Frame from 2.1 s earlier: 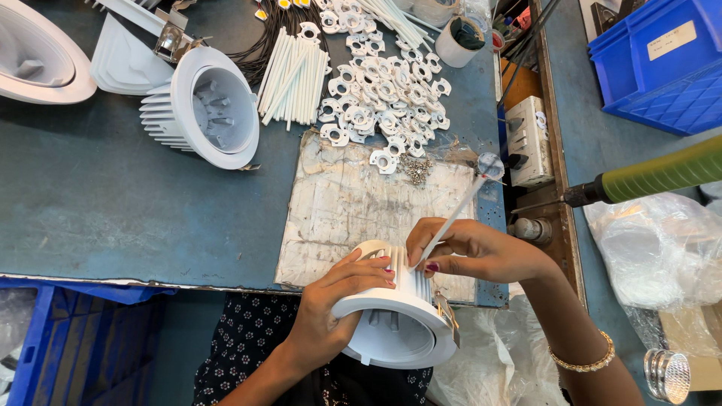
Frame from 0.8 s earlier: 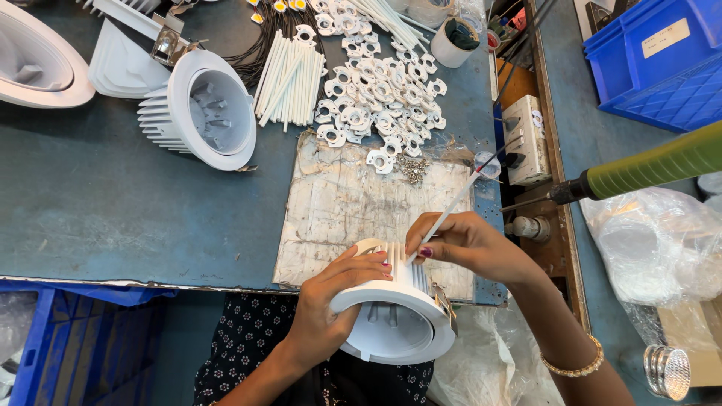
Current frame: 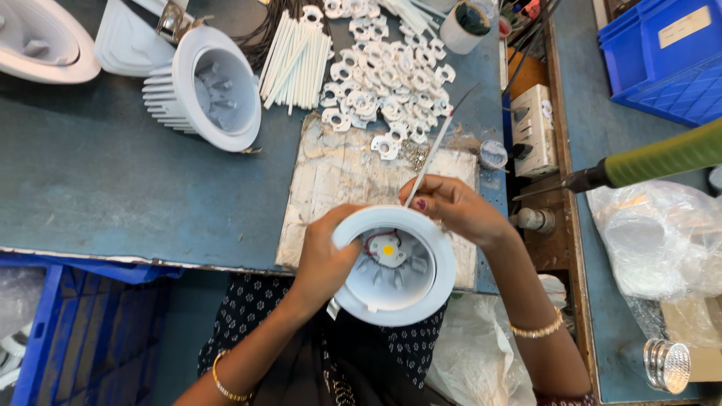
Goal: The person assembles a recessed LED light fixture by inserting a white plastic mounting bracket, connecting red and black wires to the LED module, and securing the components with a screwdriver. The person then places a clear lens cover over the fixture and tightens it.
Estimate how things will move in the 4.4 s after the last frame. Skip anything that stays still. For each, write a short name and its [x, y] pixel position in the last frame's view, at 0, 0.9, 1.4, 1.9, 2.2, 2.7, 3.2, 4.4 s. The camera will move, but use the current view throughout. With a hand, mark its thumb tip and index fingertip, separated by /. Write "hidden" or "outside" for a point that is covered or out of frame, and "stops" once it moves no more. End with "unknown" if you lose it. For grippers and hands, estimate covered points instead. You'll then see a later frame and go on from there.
white round LED downlight fixture: [391, 265] [396, 259] [395, 260] [398, 260] [402, 258] [409, 248] stops
white-sleeved red and black wire: [429, 159] [428, 149] [436, 156] [422, 154] [452, 163] [439, 149] stops
left hand: [357, 243]/[374, 215] [360, 236]/[378, 210] [359, 236]/[376, 210] [363, 238]/[380, 211] [365, 236]/[385, 206] [376, 225]/[394, 198] [374, 224]/[390, 196] [369, 226]/[388, 198]
right hand: [418, 203]/[405, 201] [412, 196]/[400, 201] [412, 201]/[406, 204] [408, 195]/[403, 202] [425, 198]/[415, 193] [421, 198]/[416, 194] [422, 202]/[418, 198] [442, 209]/[414, 188]

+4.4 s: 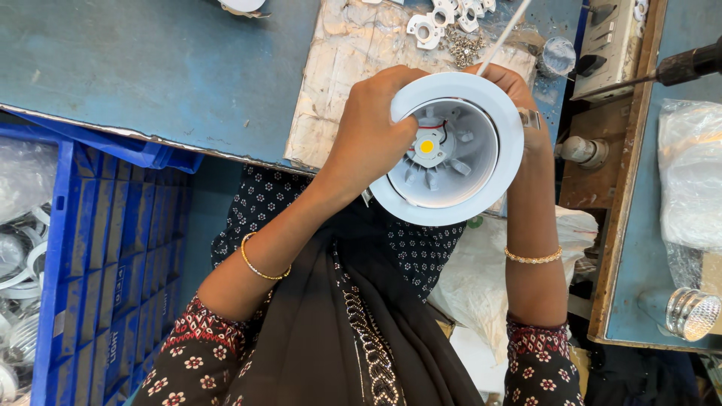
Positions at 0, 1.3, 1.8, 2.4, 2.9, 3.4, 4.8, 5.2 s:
white round LED downlight fixture: [446, 149] [432, 159] [435, 159] [435, 156] [434, 152] [428, 145] [421, 143] [421, 142]
white-sleeved red and black wire: [504, 34] [497, 33] [487, 35] [490, 36] [494, 32] [511, 36] [489, 27] [488, 25]
left hand: [404, 120]/[432, 87] [397, 126]/[421, 95] [410, 126]/[406, 63] [393, 166]/[413, 135] [388, 164]/[412, 122] [386, 167]/[399, 154] [379, 147]/[423, 129] [384, 142]/[431, 134]
right hand: [497, 110]/[464, 85] outside outside outside outside outside outside outside

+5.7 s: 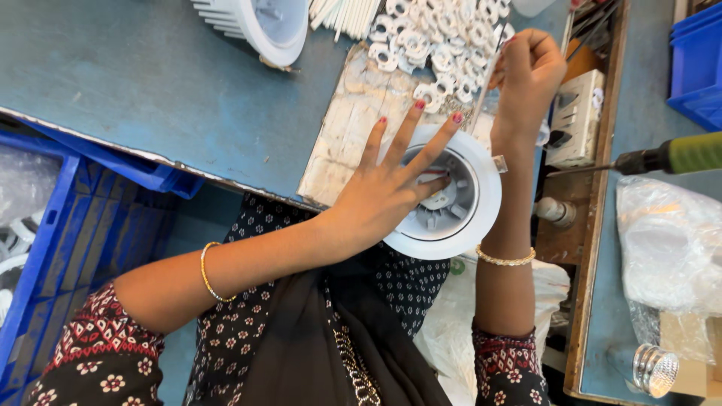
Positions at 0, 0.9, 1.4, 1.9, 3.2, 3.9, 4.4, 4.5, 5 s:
white round LED downlight fixture: [438, 193] [420, 188] [438, 196] [445, 199] [432, 200] [428, 193] [425, 200] [427, 202] [417, 193]
white-sleeved red and black wire: [485, 88] [512, 91] [534, 93] [544, 97] [525, 98] [511, 98] [516, 102] [515, 102] [504, 91]
left hand: [421, 189]/[449, 178] [408, 148]/[458, 134] outside outside outside outside [419, 26]/outside [389, 101]/outside [386, 180]/[377, 171]
right hand: [514, 40]/[509, 52] [439, 196]/[481, 150] [462, 203]/[499, 158] [466, 206]/[506, 161] [462, 205]/[492, 165] [456, 206]/[488, 161] [453, 207]/[485, 167] [457, 210]/[491, 169] [486, 212]/[500, 169]

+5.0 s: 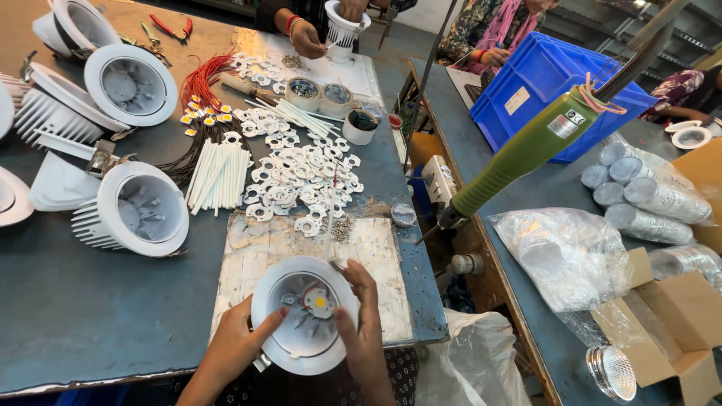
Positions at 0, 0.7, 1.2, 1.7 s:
white round LED downlight fixture: [305, 315] [266, 285] [4, 307] outside
white-sleeved red and black wire: [332, 214] [123, 209] outside outside
left hand: [282, 314]/[277, 309] [241, 300]/[252, 295] outside outside
right hand: [343, 309]/[351, 268] [286, 342]/[324, 268] [287, 340]/[313, 281] [283, 340]/[311, 282]

